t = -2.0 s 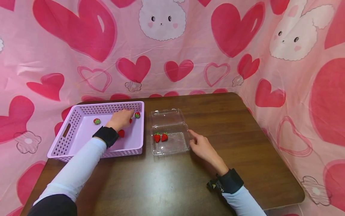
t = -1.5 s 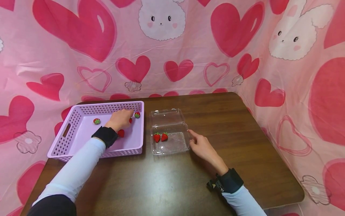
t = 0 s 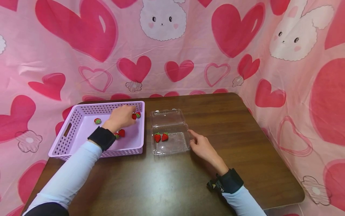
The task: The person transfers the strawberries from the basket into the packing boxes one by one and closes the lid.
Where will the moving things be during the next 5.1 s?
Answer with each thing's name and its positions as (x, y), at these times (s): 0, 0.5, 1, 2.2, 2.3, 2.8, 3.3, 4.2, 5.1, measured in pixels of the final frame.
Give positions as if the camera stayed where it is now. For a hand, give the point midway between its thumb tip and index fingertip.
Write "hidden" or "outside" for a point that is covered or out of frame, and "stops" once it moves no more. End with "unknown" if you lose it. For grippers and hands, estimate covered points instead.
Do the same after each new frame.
red strawberry: (134, 116) (138, 115) (142, 115) (159, 126) (160, 127) (165, 128) (171, 130) (176, 137) (176, 138)
left hand: (132, 118) (137, 116) (142, 116) (160, 128) (161, 128) (166, 130) (171, 132) (177, 138) (174, 138)

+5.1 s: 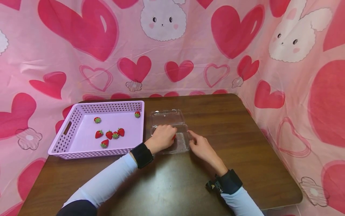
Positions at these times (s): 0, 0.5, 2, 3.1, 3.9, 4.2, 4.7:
left hand: (173, 138) (173, 138) (170, 139) (167, 132) (160, 126) (156, 123) (146, 117)

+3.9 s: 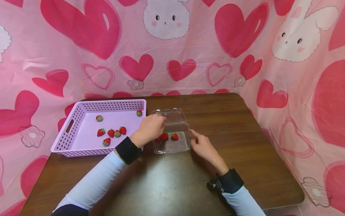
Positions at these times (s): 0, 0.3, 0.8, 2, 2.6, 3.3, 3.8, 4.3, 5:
left hand: (162, 125) (158, 122) (148, 115) (139, 110) (139, 111) (138, 114) stops

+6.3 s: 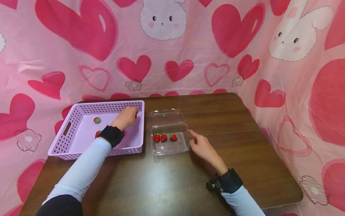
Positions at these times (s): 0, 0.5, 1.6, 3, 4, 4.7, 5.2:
red strawberry: (136, 116) hidden hidden (155, 119) (163, 122) (173, 127) (178, 131)
left hand: (133, 117) (135, 116) (140, 114) (155, 120) (164, 123) (174, 129) (179, 133)

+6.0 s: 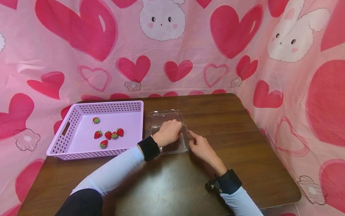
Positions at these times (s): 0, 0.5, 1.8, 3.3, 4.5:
left hand: (178, 133) (179, 134) (171, 132) (149, 119) (124, 122)

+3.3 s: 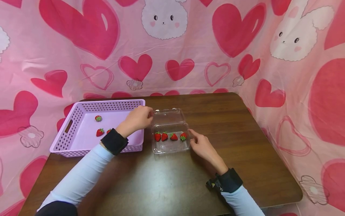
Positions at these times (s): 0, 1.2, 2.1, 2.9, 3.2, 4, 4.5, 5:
red strawberry: (122, 131) (122, 131) (122, 131) (122, 132) (122, 132) (125, 130) (129, 127) (132, 125)
left hand: (151, 118) (126, 120) (122, 127) (121, 131) (121, 131) (123, 130) (126, 127) (130, 126)

